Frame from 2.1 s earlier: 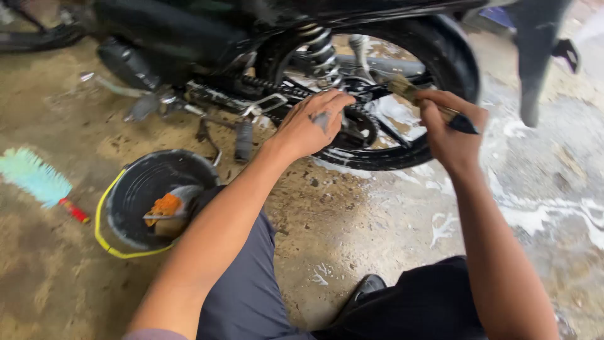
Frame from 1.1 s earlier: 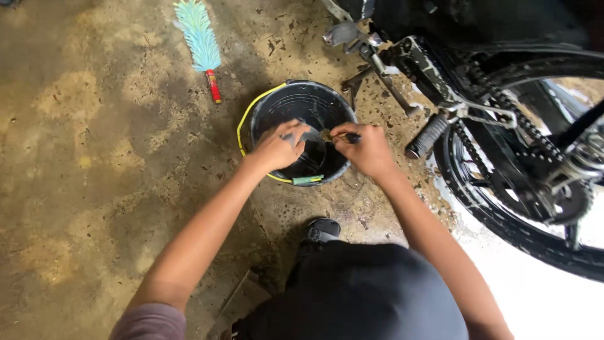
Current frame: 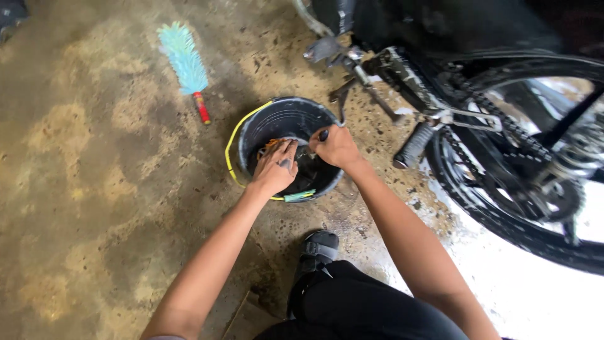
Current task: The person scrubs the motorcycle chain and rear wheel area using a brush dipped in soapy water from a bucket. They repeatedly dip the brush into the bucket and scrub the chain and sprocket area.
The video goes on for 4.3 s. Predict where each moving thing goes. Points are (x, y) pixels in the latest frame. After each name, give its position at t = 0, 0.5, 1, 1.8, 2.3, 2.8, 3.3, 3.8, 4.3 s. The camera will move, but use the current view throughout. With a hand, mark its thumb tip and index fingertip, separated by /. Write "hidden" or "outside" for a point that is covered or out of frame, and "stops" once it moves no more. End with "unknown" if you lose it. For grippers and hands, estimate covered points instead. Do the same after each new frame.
paintbrush with black-tipped wooden handle: (317, 141) (438, 145) outside outside outside outside outside outside outside
left hand: (295, 161)/(295, 141) (382, 156)/(386, 123) outside outside outside outside outside outside outside
right hand: (314, 144)/(311, 145) (422, 144)/(419, 148) outside outside outside outside outside outside outside

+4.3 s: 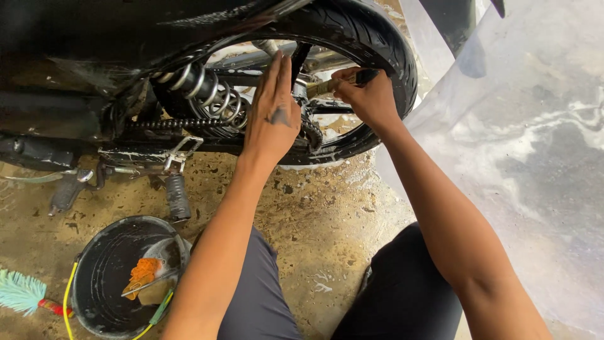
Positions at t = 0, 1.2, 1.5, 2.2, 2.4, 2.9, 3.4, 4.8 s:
paintbrush with black-tipped wooden handle: (340, 83) (325, 93) (325, 88) (325, 89) (322, 85) (321, 86) (319, 86) (311, 81)
left hand: (291, 99)/(285, 52) (276, 79)/(287, 66) (260, 76)/(286, 62) (274, 109)/(282, 109) (237, 109)/(219, 113) (225, 97)/(207, 80) (221, 97)/(204, 80) (215, 95)/(200, 79)
right hand: (332, 83)/(333, 82) (316, 98)/(314, 95) (316, 91)/(312, 89) (319, 90)/(310, 89) (309, 86)/(307, 87) (306, 87)/(306, 91) (308, 86)/(307, 85) (297, 79)/(293, 79)

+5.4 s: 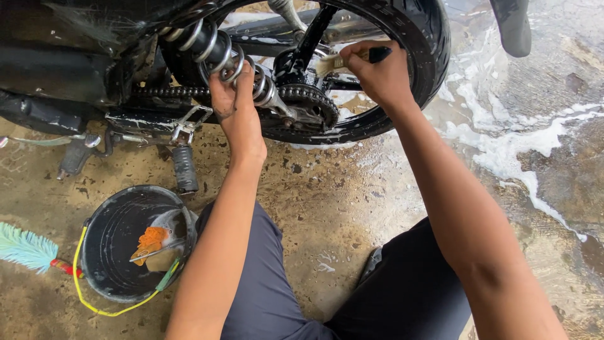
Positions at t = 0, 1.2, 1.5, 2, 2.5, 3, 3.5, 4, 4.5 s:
paintbrush with black-tipped wooden handle: (351, 59) (348, 68) (356, 68) (355, 68) (356, 70) (354, 64) (355, 48) (353, 63) (343, 64)
right hand: (345, 54)/(343, 54) (335, 67)/(334, 63) (345, 67)/(343, 66) (342, 63)/(341, 70) (339, 68)/(340, 76) (345, 60)/(346, 49) (340, 54)/(352, 40) (343, 65)/(345, 60) (330, 68)/(324, 61)

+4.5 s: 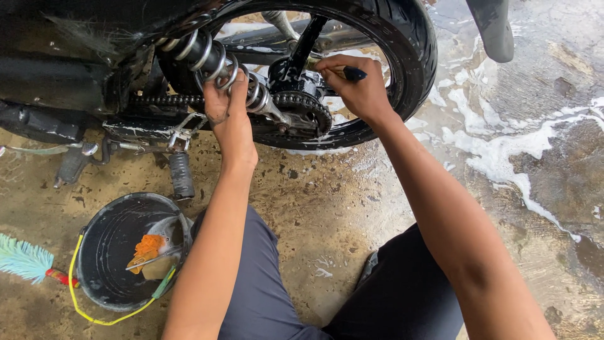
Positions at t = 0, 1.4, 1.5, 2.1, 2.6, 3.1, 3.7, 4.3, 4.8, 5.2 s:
paintbrush with black-tipped wooden handle: (335, 70) (343, 72) (339, 72) (331, 80) (323, 76) (311, 79) stops
right hand: (323, 74)/(317, 67) (333, 75)/(328, 74) (335, 79)/(325, 73) (325, 85)/(320, 79) (317, 82)/(313, 75) (307, 90)/(301, 80) (307, 88)/(298, 81) (311, 80)/(303, 73) (309, 77)/(296, 75) (311, 82)/(302, 81)

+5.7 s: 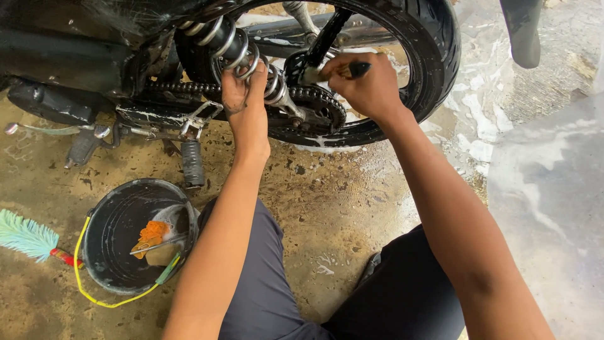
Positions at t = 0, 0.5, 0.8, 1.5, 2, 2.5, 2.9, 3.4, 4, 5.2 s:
paintbrush with black-tipped wooden handle: (338, 72) (341, 70) (339, 75) (351, 71) (351, 73) (353, 73) (358, 66) (366, 66) (357, 71) (355, 75)
right hand: (332, 78)/(325, 74) (331, 73)/(325, 68) (327, 80)/(324, 76) (338, 78)/(335, 72) (333, 77)/(335, 76) (338, 77)/(335, 72) (353, 64)/(348, 62) (352, 65)/(350, 63) (340, 74)/(338, 72) (342, 81)/(335, 75)

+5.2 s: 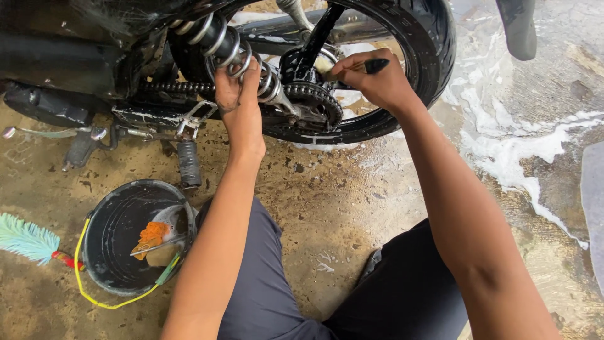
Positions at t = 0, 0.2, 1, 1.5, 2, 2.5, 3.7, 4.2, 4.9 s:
paintbrush with black-tipped wooden handle: (353, 70) (355, 61) (353, 69) (354, 70) (357, 69) (356, 69) (360, 68) (354, 69) (364, 56)
left hand: (256, 67)/(246, 49) (258, 69)/(246, 50) (257, 69)/(246, 50) (259, 69)/(243, 49) (256, 68)/(244, 48) (256, 69)/(244, 50) (257, 68)/(245, 50) (259, 68)/(247, 50) (313, 81)/(312, 67)
right hand: (340, 76)/(333, 70) (342, 64)/(337, 60) (335, 74)/(332, 71) (335, 76)/(333, 72) (336, 74)/(336, 73) (338, 68)/(337, 74) (346, 69)/(344, 67) (339, 71)/(333, 75) (357, 60)/(352, 56)

